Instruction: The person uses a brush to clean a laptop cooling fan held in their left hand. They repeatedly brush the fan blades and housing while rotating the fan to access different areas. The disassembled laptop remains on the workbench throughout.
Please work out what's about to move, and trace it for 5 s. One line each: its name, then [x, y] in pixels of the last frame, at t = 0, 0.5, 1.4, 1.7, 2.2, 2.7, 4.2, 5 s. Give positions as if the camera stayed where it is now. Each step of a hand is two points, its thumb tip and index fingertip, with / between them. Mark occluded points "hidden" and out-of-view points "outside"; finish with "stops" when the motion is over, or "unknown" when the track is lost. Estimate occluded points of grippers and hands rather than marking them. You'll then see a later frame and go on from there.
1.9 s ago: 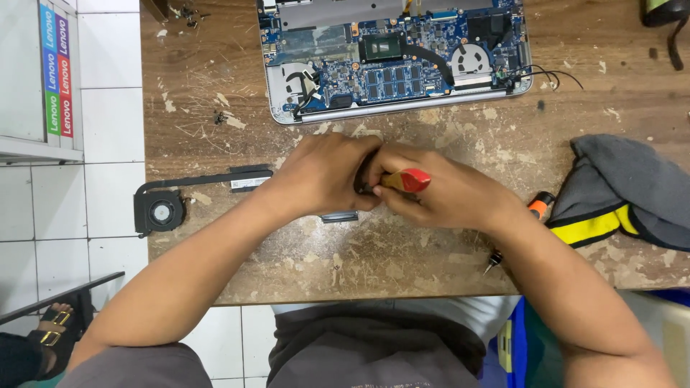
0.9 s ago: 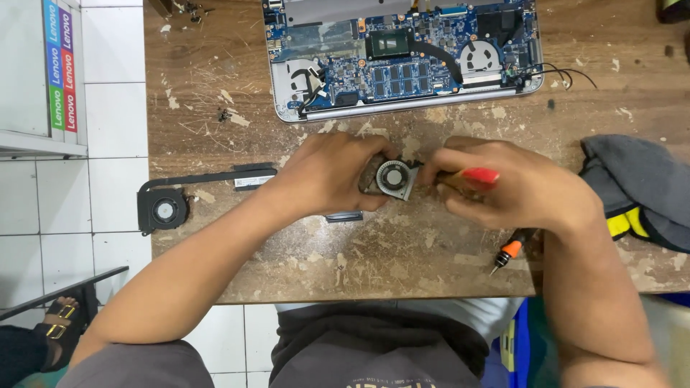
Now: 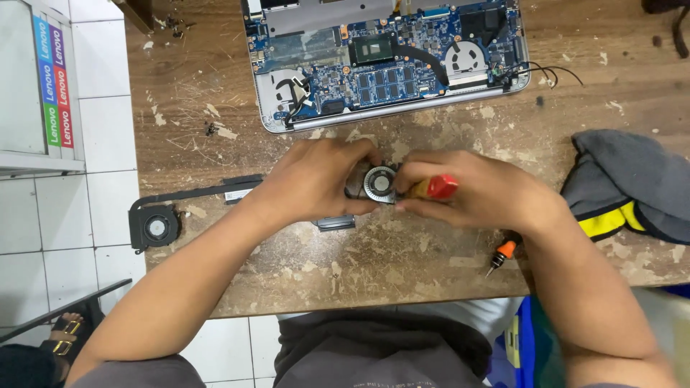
wooden brush with red-tipped handle: [423, 188] [429, 178] [445, 152] [452, 149] [433, 167] [439, 158] [421, 181] [422, 175]
left hand: [373, 209]/[372, 165] [376, 210]/[375, 163] [375, 205]/[370, 167] [375, 205]/[371, 164] [380, 204]/[382, 162] [382, 205]/[387, 162] [380, 203]/[370, 162] [380, 203]/[370, 164]
right hand: [401, 210]/[408, 199] [406, 196]/[409, 183] [412, 165]/[417, 155] [415, 164]/[419, 148] [411, 188]/[410, 171] [419, 191]/[431, 184] [433, 205]/[426, 202] [434, 201]/[428, 195]

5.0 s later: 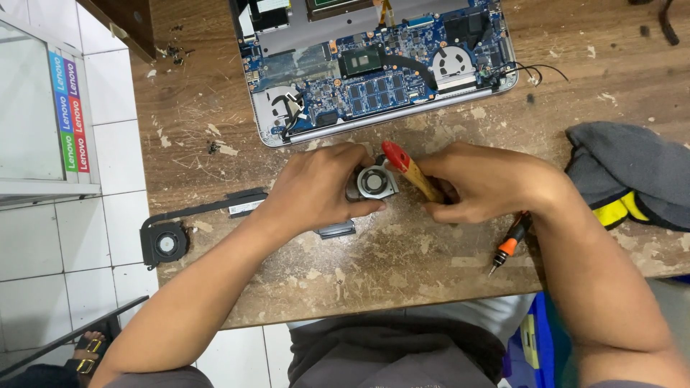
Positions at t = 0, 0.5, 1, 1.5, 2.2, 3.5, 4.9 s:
wooden brush with red-tipped handle: [418, 179] [426, 179] [436, 161] [431, 150] [426, 173] [413, 161] [414, 147]
right hand: [431, 203]/[426, 197] [439, 209]/[435, 208] [408, 187]/[402, 179] [400, 177]/[404, 165] [405, 196]/[401, 188] [388, 171]/[398, 166] [386, 156]/[396, 152]

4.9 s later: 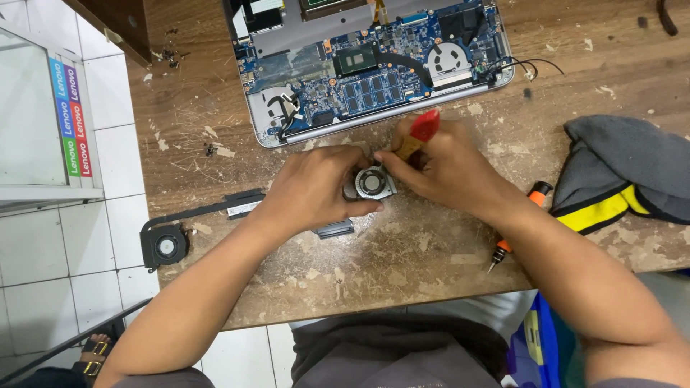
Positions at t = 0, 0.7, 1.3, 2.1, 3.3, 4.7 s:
wooden brush with red-tipped handle: [410, 144] [413, 137] [414, 144] [407, 184] [412, 184] [414, 214]
right hand: [382, 154]/[392, 149] [384, 146]/[398, 144] [388, 169]/[397, 169] [390, 199]/[385, 193] [405, 189]/[397, 188] [434, 223]/[420, 219]

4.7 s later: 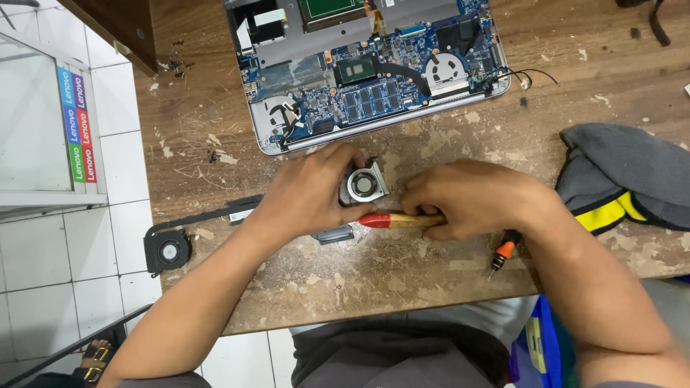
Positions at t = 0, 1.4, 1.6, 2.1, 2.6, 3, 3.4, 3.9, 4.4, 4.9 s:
small silver and black cooling fan: [364, 184] [364, 182] [365, 184] [364, 184] [371, 178] [371, 168] [356, 167] stops
wooden brush with red-tipped handle: [412, 221] [412, 213] [412, 213] [412, 213] [412, 213] [412, 213] [412, 213] [417, 216] [411, 181] [448, 127]
left hand: [369, 211]/[360, 166] [370, 210]/[361, 168] [368, 214]/[360, 169] [366, 219]/[359, 170] [369, 210]/[372, 161] [378, 191]/[382, 143] [378, 186]/[376, 166] [382, 181]/[379, 171] [382, 186]/[379, 167] [377, 187]/[375, 168]
right hand: [432, 230]/[418, 225] [398, 200]/[399, 177] [394, 200]/[391, 165] [391, 208]/[376, 160] [389, 188]/[375, 147] [389, 163]/[386, 151] [427, 216]/[420, 190] [424, 228]/[415, 219] [421, 185]/[382, 187] [425, 138]/[436, 90]

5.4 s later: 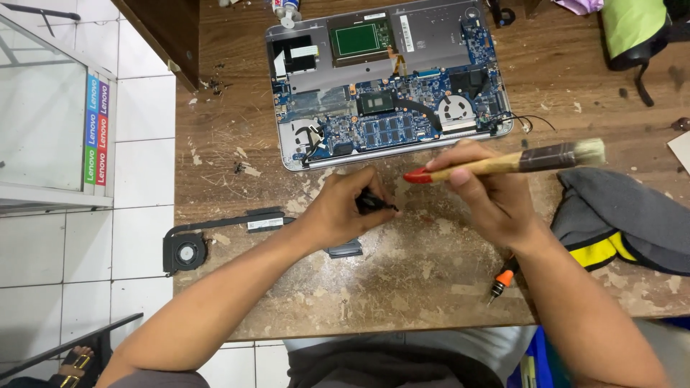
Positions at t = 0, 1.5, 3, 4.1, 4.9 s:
wooden brush with red-tipped handle: [501, 164] [454, 186] [431, 158] [441, 167] [451, 160]
left hand: [391, 219]/[377, 208] [382, 222]/[373, 209] [391, 215]/[383, 207] [390, 218]/[389, 214] [394, 215]/[394, 197]
right hand: [462, 167]/[428, 163] [409, 190]/[403, 188] [433, 163]/[438, 162] [437, 178]/[471, 141] [436, 169]/[456, 145]

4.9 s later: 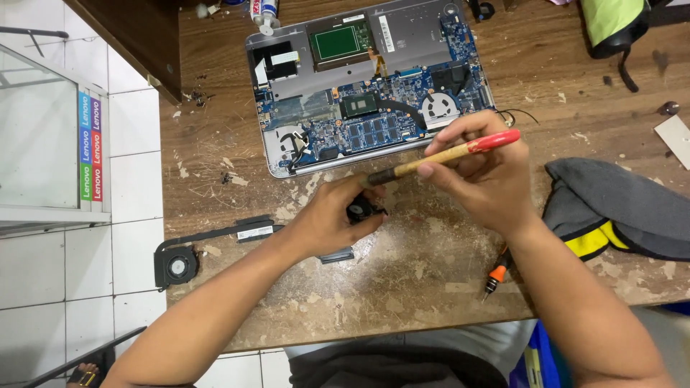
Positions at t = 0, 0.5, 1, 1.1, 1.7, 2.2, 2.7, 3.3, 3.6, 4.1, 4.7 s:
wooden brush with red-tipped handle: [433, 160] [452, 164] [435, 200] [443, 196] [433, 205] [437, 214] [425, 195] [413, 177] [408, 186] [415, 201] [418, 191]
left hand: [384, 217]/[382, 198] [377, 221]/[369, 208] [372, 223]/[360, 210] [374, 223]/[359, 208] [375, 222]/[358, 210] [378, 223]/[357, 210] [372, 223]/[358, 210] [377, 225]/[372, 216] [374, 224]/[370, 210] [374, 226]/[368, 204] [373, 223]/[369, 201]
right hand: [420, 169]/[438, 144] [410, 178]/[408, 160] [387, 211]/[381, 206] [394, 210]/[387, 207] [390, 215]/[382, 208] [394, 229]/[385, 225] [392, 219]/[387, 210] [395, 204]/[387, 201] [390, 207]/[385, 204] [387, 210]/[387, 203] [391, 203]/[389, 203]

